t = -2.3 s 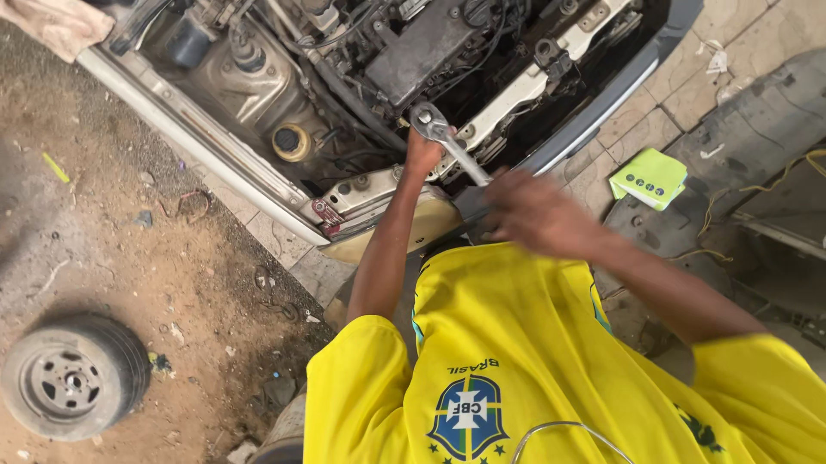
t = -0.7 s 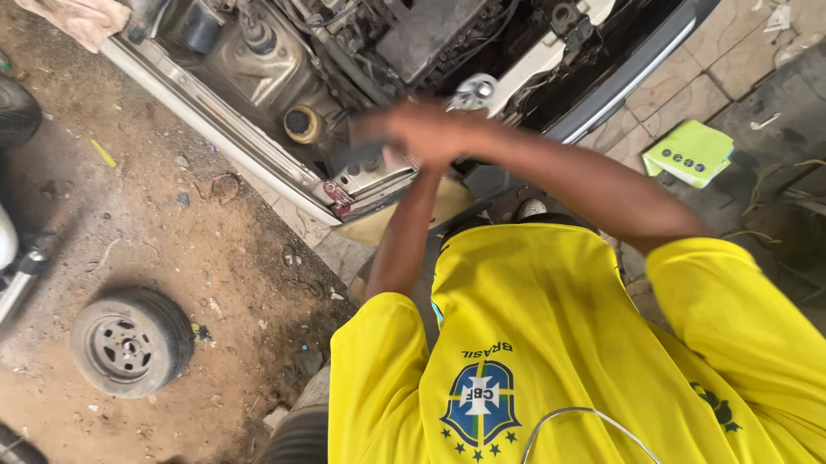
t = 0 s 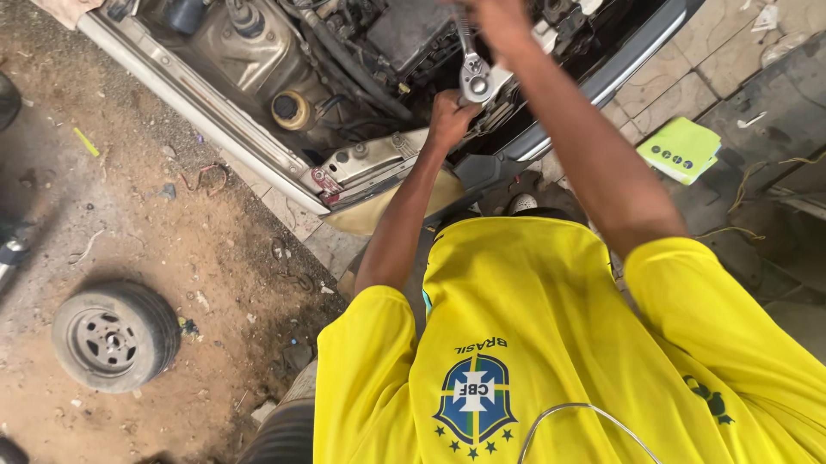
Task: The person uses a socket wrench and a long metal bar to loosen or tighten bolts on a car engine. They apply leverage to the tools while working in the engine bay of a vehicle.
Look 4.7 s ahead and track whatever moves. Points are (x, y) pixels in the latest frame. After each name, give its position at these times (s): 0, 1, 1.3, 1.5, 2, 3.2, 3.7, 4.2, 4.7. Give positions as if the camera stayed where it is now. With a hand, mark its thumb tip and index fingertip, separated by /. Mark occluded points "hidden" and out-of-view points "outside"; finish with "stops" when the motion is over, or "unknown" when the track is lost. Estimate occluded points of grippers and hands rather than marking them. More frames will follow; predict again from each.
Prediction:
ratchet socket wrench with extension bar: (471, 62) (523, 85) (628, 117) (686, 161) (708, 202) (725, 190) (759, 200) outside (825, 47)
left hand: (478, 106)/(473, 104) (466, 121)/(463, 95) (426, 115)/(428, 100) (422, 119)/(424, 113) (441, 123)/(439, 113) (455, 140)/(444, 115) (456, 140)/(444, 112) (459, 142)/(441, 112) (517, 59)/(491, 33)

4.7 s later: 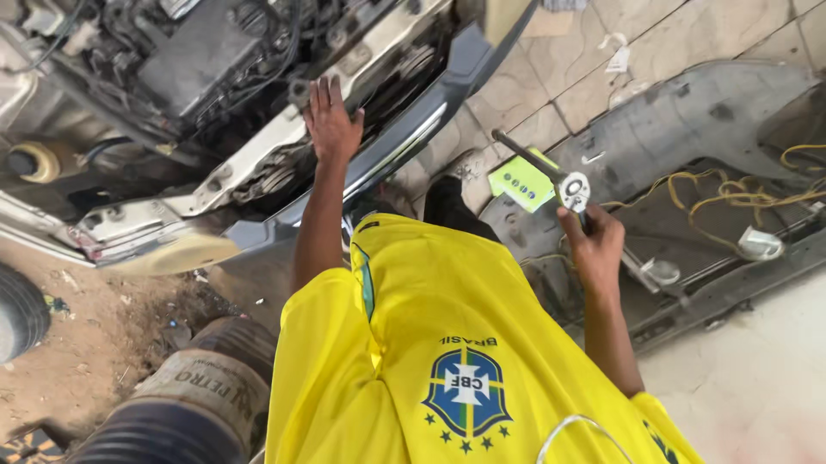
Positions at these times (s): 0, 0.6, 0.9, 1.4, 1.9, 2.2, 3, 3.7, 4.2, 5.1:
ratchet socket wrench with extension bar: (577, 201) (770, 93) outside outside outside outside outside outside outside outside
left hand: (362, 114)/(334, 82) (430, 83)/(412, 58) (463, 67)/(442, 45) (461, 76)/(445, 42) (488, 102)/(466, 108) (498, 160)/(468, 163) (502, 145)/(475, 147) outside outside outside
right hand: (565, 216)/(572, 225) (748, 110)/(756, 128) (803, 7)/(807, 22) outside outside outside outside outside outside outside

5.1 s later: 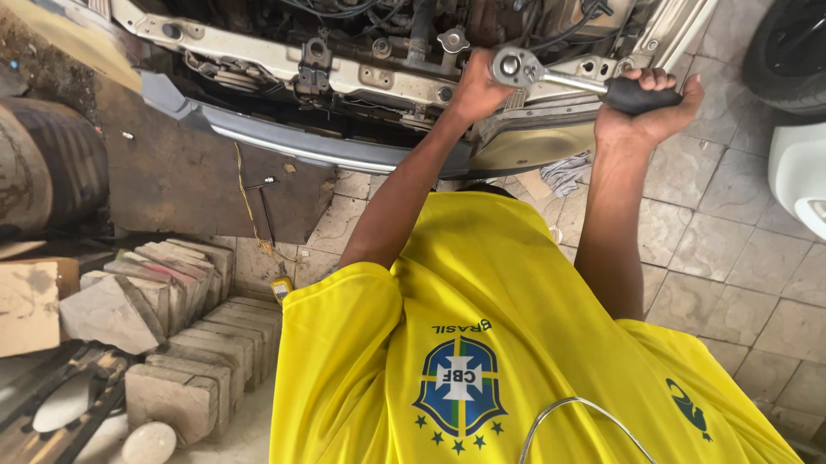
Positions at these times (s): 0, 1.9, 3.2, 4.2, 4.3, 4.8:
ratchet socket wrench with extension bar: (545, 75) (455, 61) (485, 64) (530, 68) (530, 77) (496, 104)
left hand: (517, 83)/(503, 61) (525, 109)/(526, 93) (514, 99)/(514, 86) (510, 100)/(513, 90) (516, 99)/(519, 92) (497, 106)/(504, 95)
right hand: (702, 80)/(671, 90) (358, 47)/(349, 19) unknown

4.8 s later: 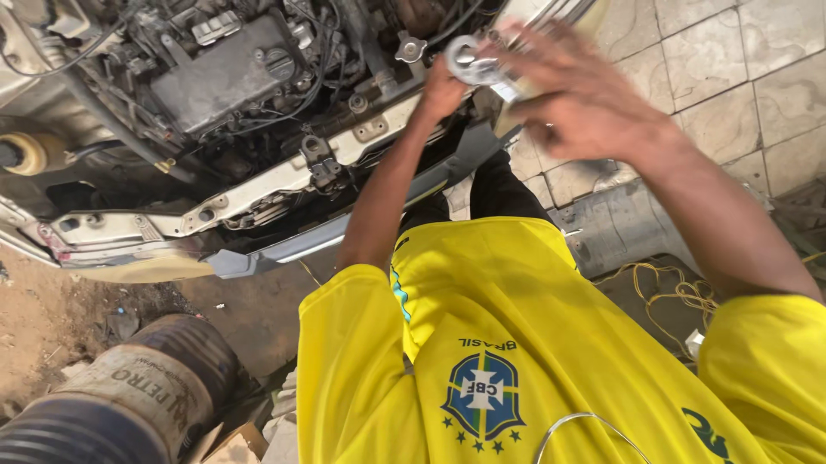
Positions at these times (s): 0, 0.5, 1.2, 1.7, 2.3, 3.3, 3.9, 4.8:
ratchet socket wrench with extension bar: (488, 75) outside (502, 8) (424, 84) (532, 38) (590, 33) (684, 89) (633, 193)
left hand: (484, 74)/(483, 60) (500, 64)/(493, 66) (489, 55)/(489, 60) (493, 71)/(492, 66) (496, 74)/(487, 75) (448, 89)/(451, 60) (453, 91)/(449, 86) (446, 88)/(451, 86)
right hand: (538, 128)/(514, 118) (453, 26)/outside (509, 30)/outside (466, 86)/(448, 74) (528, 64)/(549, 40) (566, 38)/(589, 35) (645, 88)/(665, 78) (607, 198)/(624, 191)

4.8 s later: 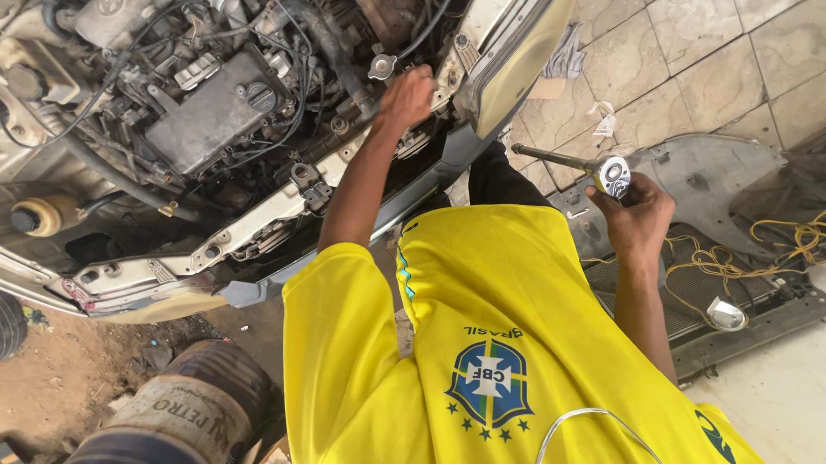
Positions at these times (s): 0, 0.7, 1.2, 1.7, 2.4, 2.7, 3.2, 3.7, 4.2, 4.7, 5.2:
ratchet socket wrench with extension bar: (614, 182) (590, 181) (586, 191) (579, 187) (564, 186) (557, 187) (549, 189) (544, 187) (547, 161) (560, 141) (556, 133)
right hand: (590, 190)/(606, 180) (571, 193)/(586, 178) (572, 202)/(588, 186) (566, 201)/(580, 192) (552, 202)/(568, 187) (547, 201)/(563, 184) (542, 204)/(559, 185) (537, 204)/(552, 185) (547, 179)/(555, 157) (561, 159)/(571, 132) (559, 151)/(565, 119)

